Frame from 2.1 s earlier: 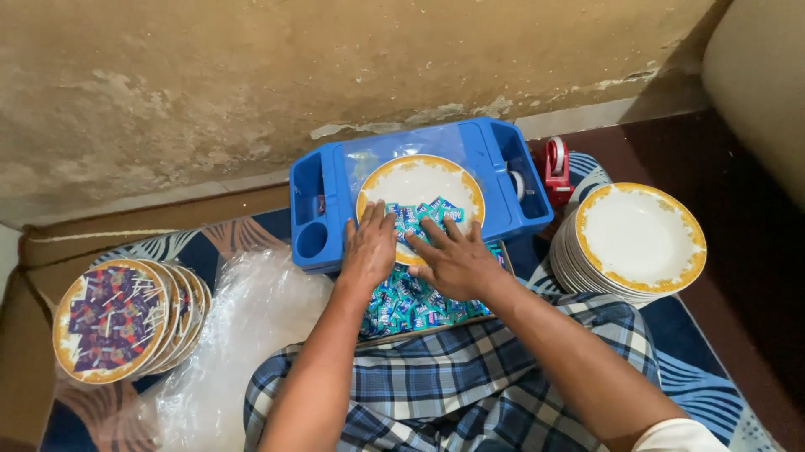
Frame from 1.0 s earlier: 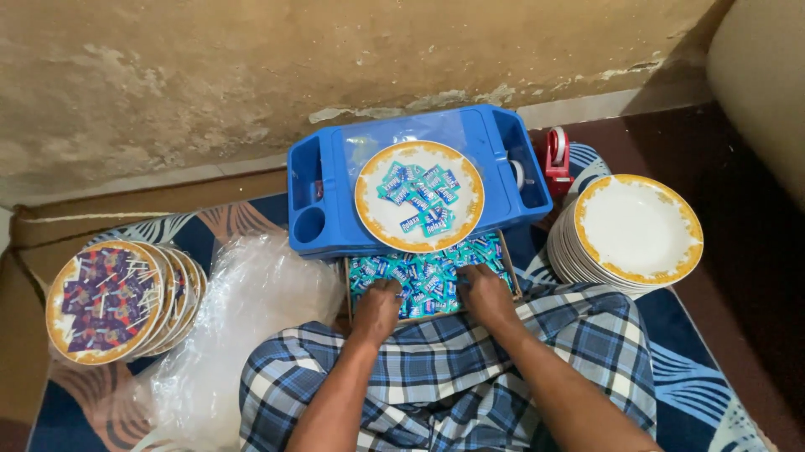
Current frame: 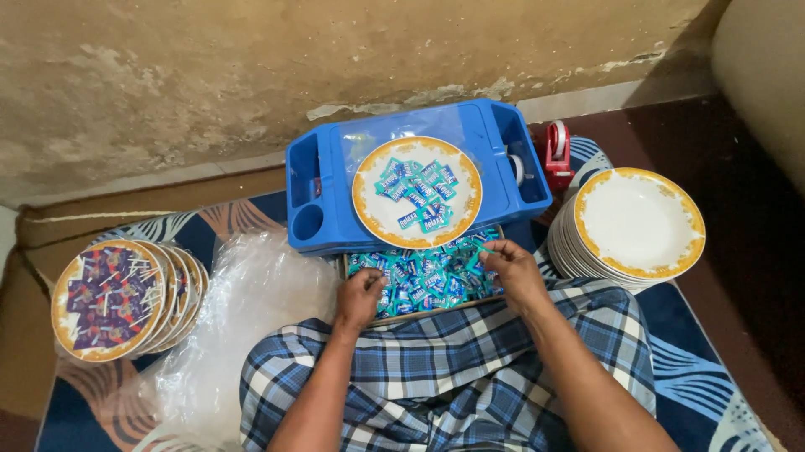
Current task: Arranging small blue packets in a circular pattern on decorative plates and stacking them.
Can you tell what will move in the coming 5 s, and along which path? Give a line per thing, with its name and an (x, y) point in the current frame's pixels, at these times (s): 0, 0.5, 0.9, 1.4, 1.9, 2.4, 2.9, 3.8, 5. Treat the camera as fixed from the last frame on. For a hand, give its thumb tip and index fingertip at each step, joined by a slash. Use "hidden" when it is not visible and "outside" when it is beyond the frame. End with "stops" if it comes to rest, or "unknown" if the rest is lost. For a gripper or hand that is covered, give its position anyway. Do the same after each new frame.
teal and blue candy packet: (481, 254) (443, 213) hidden hidden hidden hidden hidden hidden hidden
teal and blue candy packet: (381, 281) (392, 217) hidden hidden hidden hidden hidden hidden hidden
teal and blue candy packet: hidden hidden hidden hidden (471, 253) (436, 216) hidden hidden hidden
left hand: (384, 281)/(382, 276) (390, 221)/(388, 215) (377, 270)/(366, 269) (376, 290)/(378, 293) (367, 275)/(370, 268) (375, 208)/(368, 198) (395, 302)/(383, 282) (368, 268)/(371, 272) (397, 289)/(393, 289)
right hand: (478, 254)/(482, 248) (450, 224)/(450, 211) (480, 269)/(481, 265) (473, 269)/(472, 263) (480, 252)/(483, 250) (442, 220)/(442, 205) (467, 292)/(461, 270) (480, 244)/(479, 238) (465, 280)/(468, 271)

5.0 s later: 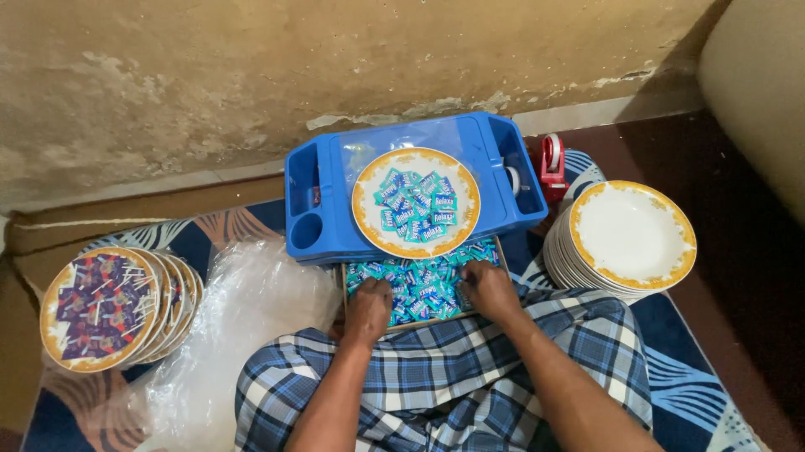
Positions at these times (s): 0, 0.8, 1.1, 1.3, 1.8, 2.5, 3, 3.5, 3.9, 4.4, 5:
teal and blue candy packet: hidden (472, 241) (435, 219) hidden hidden hidden hidden hidden hidden hidden hidden
teal and blue candy packet: hidden (388, 274) (395, 223) hidden hidden hidden hidden hidden hidden hidden hidden
teal and blue candy packet: hidden hidden hidden hidden hidden (473, 261) (442, 219) (442, 212) stops
teal and blue candy packet: hidden hidden hidden hidden hidden (378, 287) (393, 232) hidden hidden hidden hidden
teal and blue candy packet: hidden hidden hidden hidden hidden hidden hidden hidden hidden (470, 273) (450, 232)
teal and blue candy packet: hidden hidden hidden hidden hidden hidden hidden hidden hidden (376, 286) (381, 234)
left hand: (392, 296)/(388, 296) (384, 281)/(388, 270) (396, 226)/(392, 217) (375, 221)/(367, 217) (395, 308)/(390, 290) (379, 288)/(379, 281) (390, 232)/(388, 231) (383, 287)/(370, 286) (394, 298)/(391, 290) (376, 282)/(378, 278) (376, 241)/(375, 239)
right hand: (460, 287)/(463, 278) (475, 247)/(474, 238) (442, 224)/(440, 213) (452, 229)/(447, 216) (461, 292)/(458, 271) (479, 261)/(477, 257) (458, 230)/(460, 224) (472, 275)/(473, 267) (462, 288)/(462, 283) (477, 274)/(475, 263) (460, 232)/(465, 221)

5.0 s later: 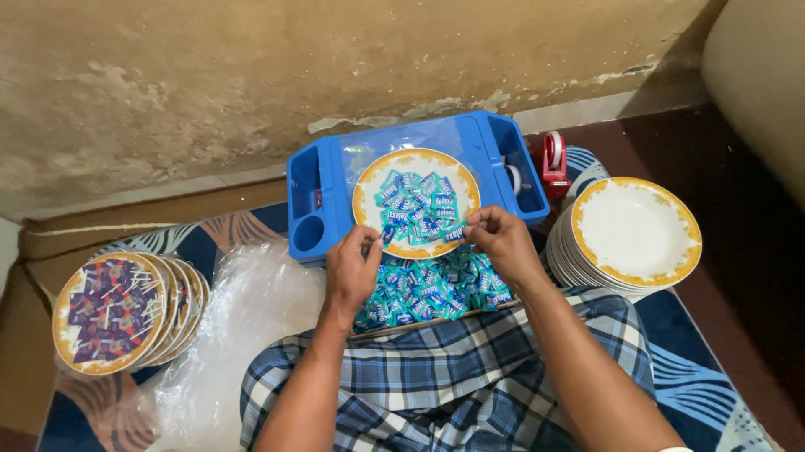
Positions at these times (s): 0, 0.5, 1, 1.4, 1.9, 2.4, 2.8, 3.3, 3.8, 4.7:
teal and blue candy packet: hidden hidden hidden hidden (472, 258) (458, 228) hidden hidden hidden hidden
teal and blue candy packet: hidden hidden hidden hidden (385, 290) (391, 248) hidden hidden hidden hidden
left hand: (381, 241)/(380, 240) (382, 254)/(371, 267) (394, 308)/(391, 300) (386, 306)/(388, 305) (374, 286)/(375, 285) (381, 247)/(376, 244) (355, 222)/(352, 226) (399, 306)/(397, 298) (381, 290)/(379, 291) (371, 214)/(365, 215)
right hand: (464, 231)/(469, 221) (468, 230)/(466, 234) (482, 294)/(474, 282) (476, 291)/(471, 279) (479, 260)/(476, 260) (463, 232)/(464, 220) (468, 226)/(469, 223) (477, 295)/(473, 281) (485, 262)/(483, 263) (463, 220)/(462, 208)

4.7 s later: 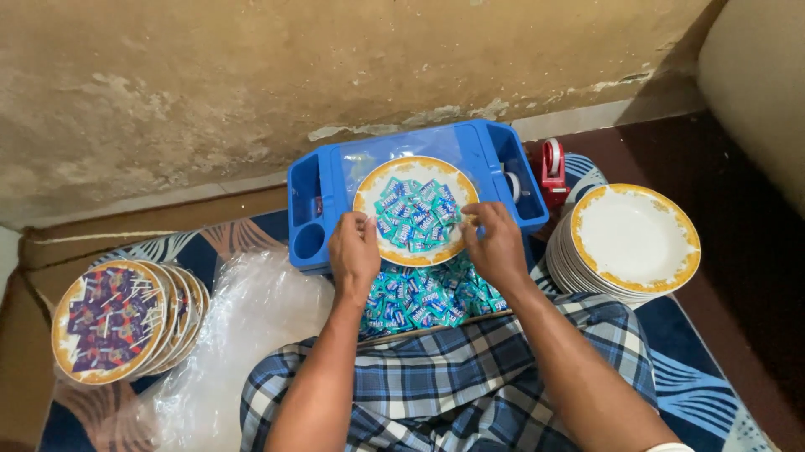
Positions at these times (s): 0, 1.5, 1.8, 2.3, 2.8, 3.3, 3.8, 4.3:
teal and blue candy packet: hidden hidden hidden hidden hidden (474, 268) (466, 243) hidden
teal and blue candy packet: hidden hidden hidden hidden hidden (381, 294) (388, 266) hidden
left hand: (372, 220)/(366, 221) (387, 276)/(383, 277) (398, 222)/(395, 225) (390, 309)/(383, 292) (395, 317)/(392, 306) (377, 294)/(377, 292) (378, 262)/(377, 264) (389, 226)/(386, 220)
right hand: (464, 226)/(462, 214) (480, 260)/(484, 257) (460, 229)/(465, 224) (488, 287)/(490, 276) (478, 300)/(475, 288) (482, 273)/(481, 265) (470, 250)/(472, 240) (440, 247)/(436, 221)

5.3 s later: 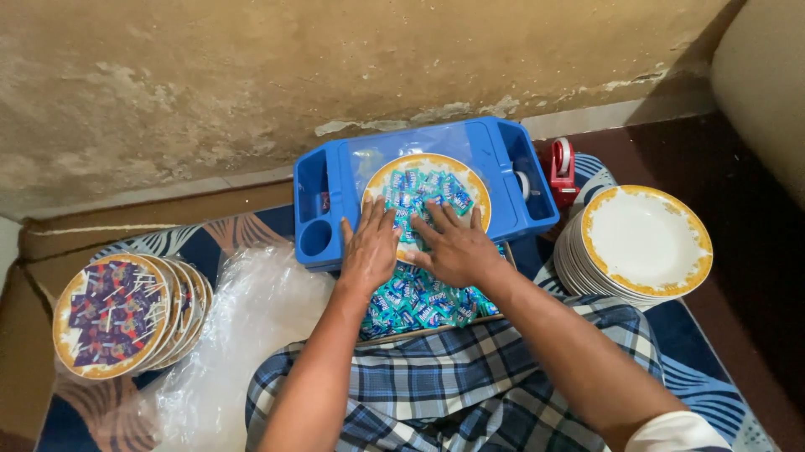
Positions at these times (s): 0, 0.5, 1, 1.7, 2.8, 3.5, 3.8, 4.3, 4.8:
teal and blue candy packet: hidden hidden hidden hidden hidden (476, 269) (478, 255) (467, 218) hidden
teal and blue candy packet: hidden hidden hidden hidden hidden (398, 296) (407, 279) hidden hidden
left hand: (398, 229)/(392, 211) (400, 239)/(394, 222) (417, 307)/(406, 305) (402, 301)/(397, 294) (411, 310)/(400, 317) (397, 300)/(397, 294) (401, 284)/(404, 279) (399, 223)/(390, 210) (397, 311)/(384, 290)
right hand: (407, 250)/(413, 218) (414, 243)/(422, 214) (481, 292)/(481, 285) (482, 281)/(478, 270) (460, 317)/(467, 307) (483, 274)/(481, 272) (488, 260)/(485, 254) (470, 224)/(468, 215) (475, 297)/(480, 275)

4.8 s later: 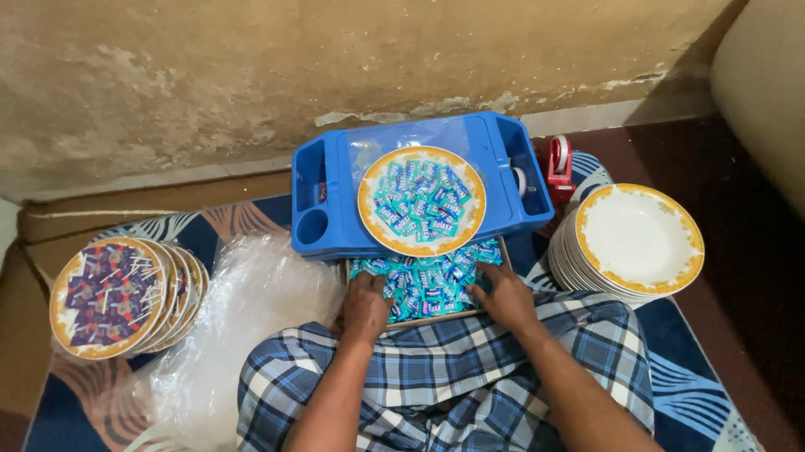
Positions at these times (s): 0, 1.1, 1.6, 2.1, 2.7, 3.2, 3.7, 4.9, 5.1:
teal and blue candy packet: hidden (488, 270) (496, 261) (465, 211) hidden hidden hidden hidden hidden
teal and blue candy packet: hidden hidden (383, 282) (409, 222) hidden hidden hidden hidden hidden
teal and blue candy packet: hidden hidden hidden hidden hidden hidden hidden (481, 241) (473, 220)
teal and blue candy packet: hidden hidden hidden hidden hidden hidden hidden (388, 247) (398, 220)
left hand: (394, 301)/(382, 280) (394, 284)/(394, 284) (379, 275)/(381, 273) (411, 229)/(409, 215) (405, 241)/(392, 243) (404, 212)/(405, 215) (389, 310)/(381, 293) (377, 255)/(378, 252) (395, 225)/(398, 221)
right hand: (473, 289)/(478, 267) (491, 274)/(492, 262) (498, 266)/(499, 259) (467, 222)/(466, 204) (491, 283)/(488, 275) (489, 285)/(487, 276) (484, 290)/(482, 272) (489, 238)/(492, 236) (482, 216)/(484, 216)

